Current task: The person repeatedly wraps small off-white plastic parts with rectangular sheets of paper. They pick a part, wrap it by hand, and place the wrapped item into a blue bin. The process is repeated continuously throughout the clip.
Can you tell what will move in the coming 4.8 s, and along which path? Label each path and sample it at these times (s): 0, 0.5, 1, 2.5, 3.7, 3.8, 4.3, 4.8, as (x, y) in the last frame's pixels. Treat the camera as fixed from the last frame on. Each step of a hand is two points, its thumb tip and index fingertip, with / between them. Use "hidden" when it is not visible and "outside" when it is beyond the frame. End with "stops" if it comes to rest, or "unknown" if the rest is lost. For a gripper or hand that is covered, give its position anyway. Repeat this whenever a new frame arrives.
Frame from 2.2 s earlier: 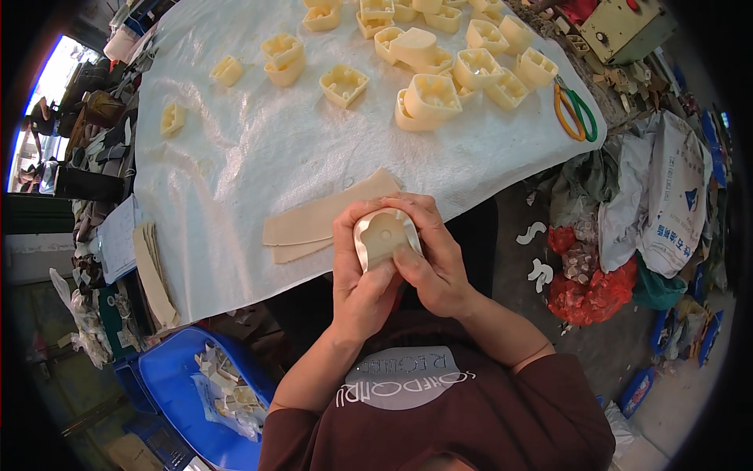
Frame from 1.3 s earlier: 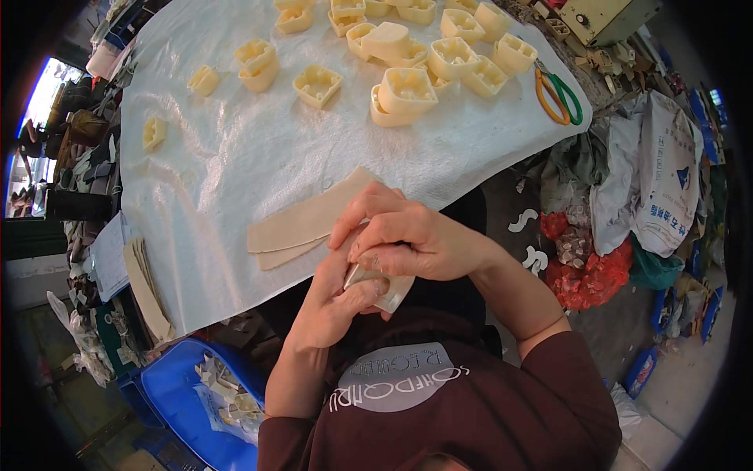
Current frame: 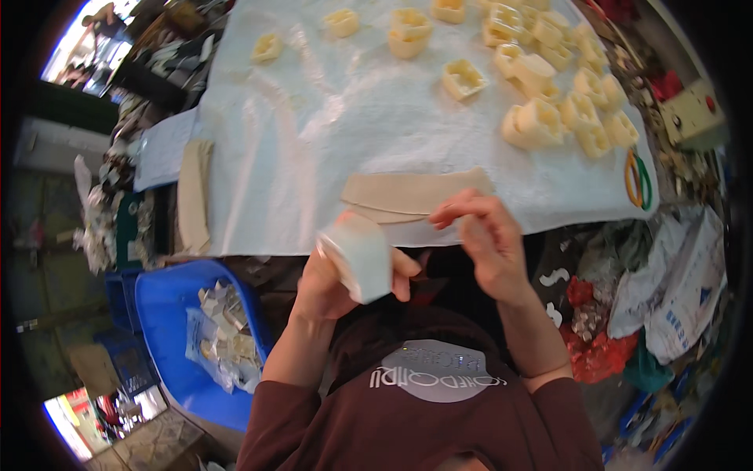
plastic heel block wrapped in beige sheet: (356, 259) (199, 302) hidden hidden hidden hidden hidden hidden
off-white hollow plastic heel block: (464, 79) (464, 79) (464, 79) (464, 79) (414, 33) (410, 33) (436, 243) (436, 256)
beige wrapping strip: (416, 192) (400, 192) (397, 190) (404, 187) (596, 237) (595, 237) (484, 261) (477, 265)
left hand: (328, 268)/(378, 230) (208, 293)/(183, 290) (200, 277)/(179, 273) (372, 242)/(390, 217) (398, 31)/(399, 20) (394, 33)/(397, 23) (437, 263)/(455, 230) (434, 276)/(455, 240)
right hand: (460, 223)/(448, 215) (413, 221)/(415, 204) (410, 207)/(409, 199) (429, 170)/(426, 166) (621, 229)/(612, 212) (617, 229)/(609, 212) (479, 267)/(490, 258) (464, 271)/(479, 262)

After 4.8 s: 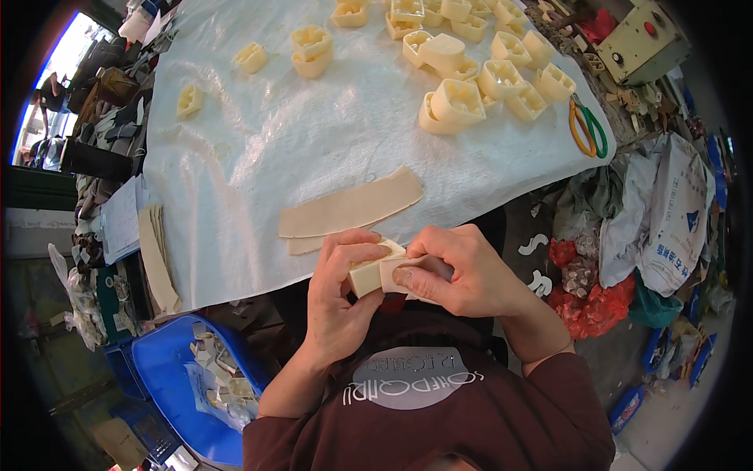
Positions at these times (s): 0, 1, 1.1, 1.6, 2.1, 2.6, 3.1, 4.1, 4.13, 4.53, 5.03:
off-white hollow plastic heel block: (374, 270) (376, 257) (381, 263) (395, 285) (395, 259) (402, 281) (404, 277) (407, 257) (408, 258) (420, 273) (424, 273)
beige wrapping strip: (409, 272) (429, 257) (443, 247) (443, 237) (458, 216) (448, 223) (442, 240) (427, 265) (427, 265) (422, 272) (441, 290)
left hand: (379, 289)/(384, 251) (396, 297)/(385, 266) (395, 307)/(386, 276) (390, 336)/(387, 306) (413, 294)/(388, 276) (411, 319)/(390, 283) (418, 315)/(398, 267) (416, 285)/(387, 217) (416, 285)/(388, 218) (431, 294)/(403, 241) (412, 317)/(399, 207)
right hand: (398, 281)/(414, 268) (395, 311)/(390, 246) (436, 269)/(422, 221) (429, 247)/(412, 235) (433, 238)/(427, 219) (432, 251)/(420, 227) (442, 252)/(446, 240) (436, 271)/(440, 259) (437, 273)/(441, 260) (439, 279)/(406, 203) (454, 298)/(388, 226)

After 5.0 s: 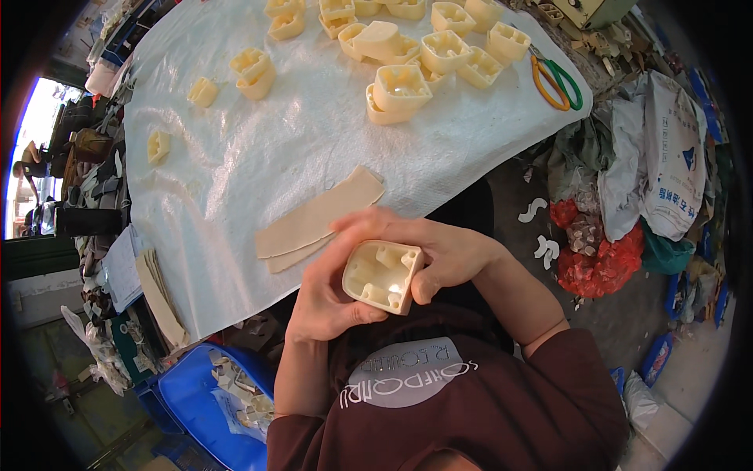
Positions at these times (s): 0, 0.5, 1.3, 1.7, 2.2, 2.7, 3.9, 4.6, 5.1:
off-white hollow plastic heel block: (382, 276) (356, 241) (354, 255) (358, 271) (369, 274) (345, 257) (362, 238) (384, 278) (377, 254)
beige wrapping strip: (407, 288) hidden hidden hidden hidden hidden (364, 254) (399, 284) (382, 261)
left hand: (380, 320)/(354, 211) (369, 271)/(334, 204) (336, 252)/(341, 201) (331, 244)/(357, 213) (317, 234)/(339, 195) (324, 241)/(326, 199) (337, 249)/(344, 205) (386, 283)/(385, 220) (363, 238)/(370, 211)
right hand: (415, 297)/(346, 232) (373, 247)/(345, 203) (356, 294)/(346, 216) (367, 305)/(345, 236) (358, 237)/(344, 243) (378, 252)/(344, 213) (377, 254)/(359, 200) (377, 239)/(366, 250) (394, 237)/(358, 221)

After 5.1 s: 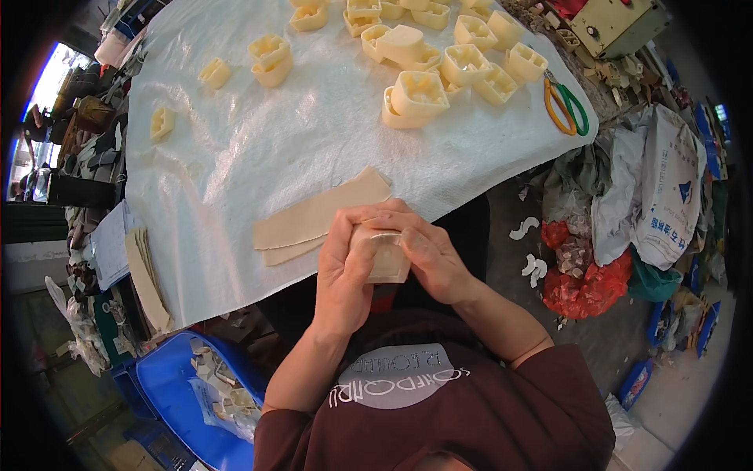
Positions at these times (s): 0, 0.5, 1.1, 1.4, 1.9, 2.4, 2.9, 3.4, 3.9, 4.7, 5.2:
off-white hollow plastic heel block: (381, 256) (350, 249) (359, 268) (344, 263) (348, 279) (357, 286) (345, 285) (350, 277) (277, 293) (203, 370) hidden
beige wrapping strip: (386, 264) (353, 256) (361, 272) (345, 264) (348, 280) (358, 287) (345, 285) (350, 277) (277, 293) (203, 370) hidden
left hand: (371, 238)/(377, 213) (366, 265)/(346, 231) (373, 281)/(362, 246) (365, 279)/(354, 247) (367, 294)/(362, 263) (367, 299)/(366, 267) (360, 307)/(357, 272) (364, 299)/(358, 264) (243, 291)/(297, 260) (212, 368)/(184, 375) (216, 355)/(191, 356)
right hand: (401, 240)/(366, 221) (396, 277)/(374, 199) (358, 217)/(368, 225) (366, 238)/(358, 230) (369, 289)/(364, 255) (374, 289)/(374, 265) (371, 297)/(360, 264) (359, 242)/(368, 239) (342, 271)/(330, 246) (324, 230)/(315, 218) (324, 234)/(310, 223)

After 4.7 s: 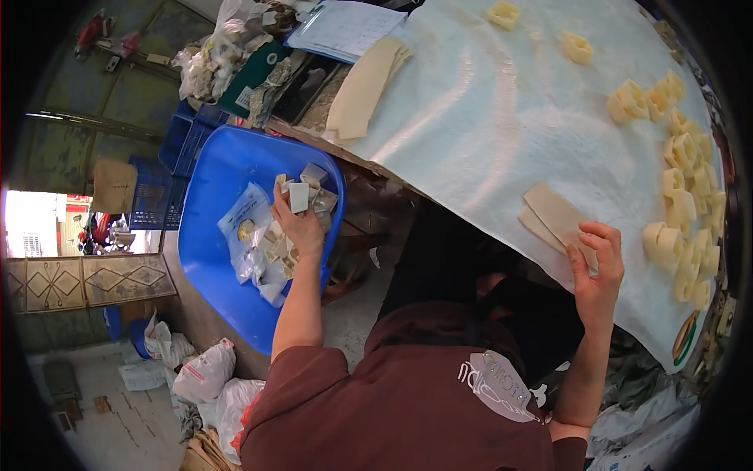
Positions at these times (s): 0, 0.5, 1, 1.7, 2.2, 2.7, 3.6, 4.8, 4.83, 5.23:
off-white hollow plastic heel block: (633, 99) (633, 99) (633, 99) (633, 99) (615, 85) (619, 141) (598, 290) (586, 297) (586, 294) (604, 304)
off-white hollow plastic heel block: (618, 110) (618, 110) (618, 110) (618, 110) (611, 100) (621, 171) (613, 191) stops
beige wrapping strip: (562, 220) (561, 216) (555, 218) (679, 334) (654, 352) (646, 355) (592, 327) (585, 316) (586, 315) (597, 310)
left hand: (307, 203)/(277, 182) (319, 198)/(299, 175) (431, 174)/(434, 148) (613, 151)/(635, 133) (620, 101)/(621, 70) (601, 161)/(627, 136) (577, 304)/(608, 277) (567, 324)/(591, 299) (568, 321)/(589, 297) (580, 337)/(592, 314)
right hand: (575, 249)/(585, 238) (563, 246)/(569, 232) (565, 238)/(567, 235) (687, 333)/(711, 336) (668, 353)/(698, 347) (668, 353)/(674, 348) (602, 335)/(617, 324) (594, 324)/(620, 324) (597, 324)/(625, 326) (573, 350)/(595, 289)

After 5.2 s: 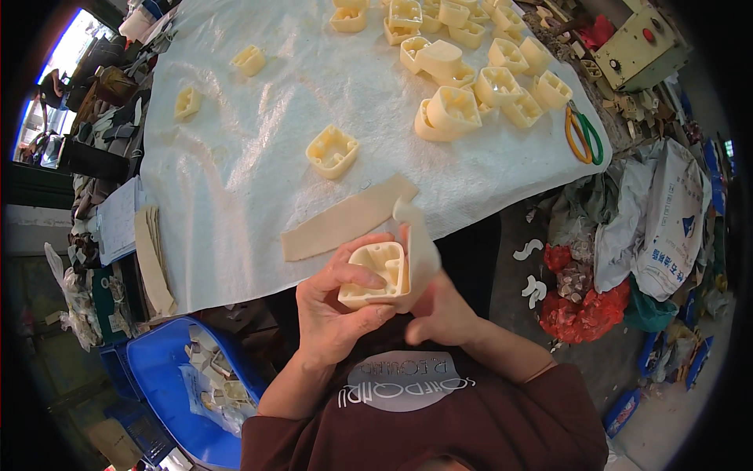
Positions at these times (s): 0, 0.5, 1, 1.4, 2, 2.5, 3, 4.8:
off-white hollow plastic heel block: (375, 273) (380, 293) (394, 268) (403, 288) (398, 282) (403, 279) (407, 275) (398, 258)
beige wrapping strip: (420, 253) (429, 251) (447, 238) (450, 235) (440, 249) (436, 249) (421, 286) hidden
left hand: (394, 311)/(383, 285) (381, 345)/(374, 319) (411, 326)/(389, 287) (402, 332)/(381, 314) (419, 320)/(393, 271) (418, 307)/(397, 255) (422, 296)/(388, 234) (375, 280)/(364, 202)
right hand: (397, 329)/(388, 248) (430, 269)/(414, 249) (427, 263)/(414, 234) (439, 260)/(425, 246) (434, 266)/(432, 254) (429, 260)/(436, 255) (424, 297)/(436, 282) (390, 300)/(391, 217)

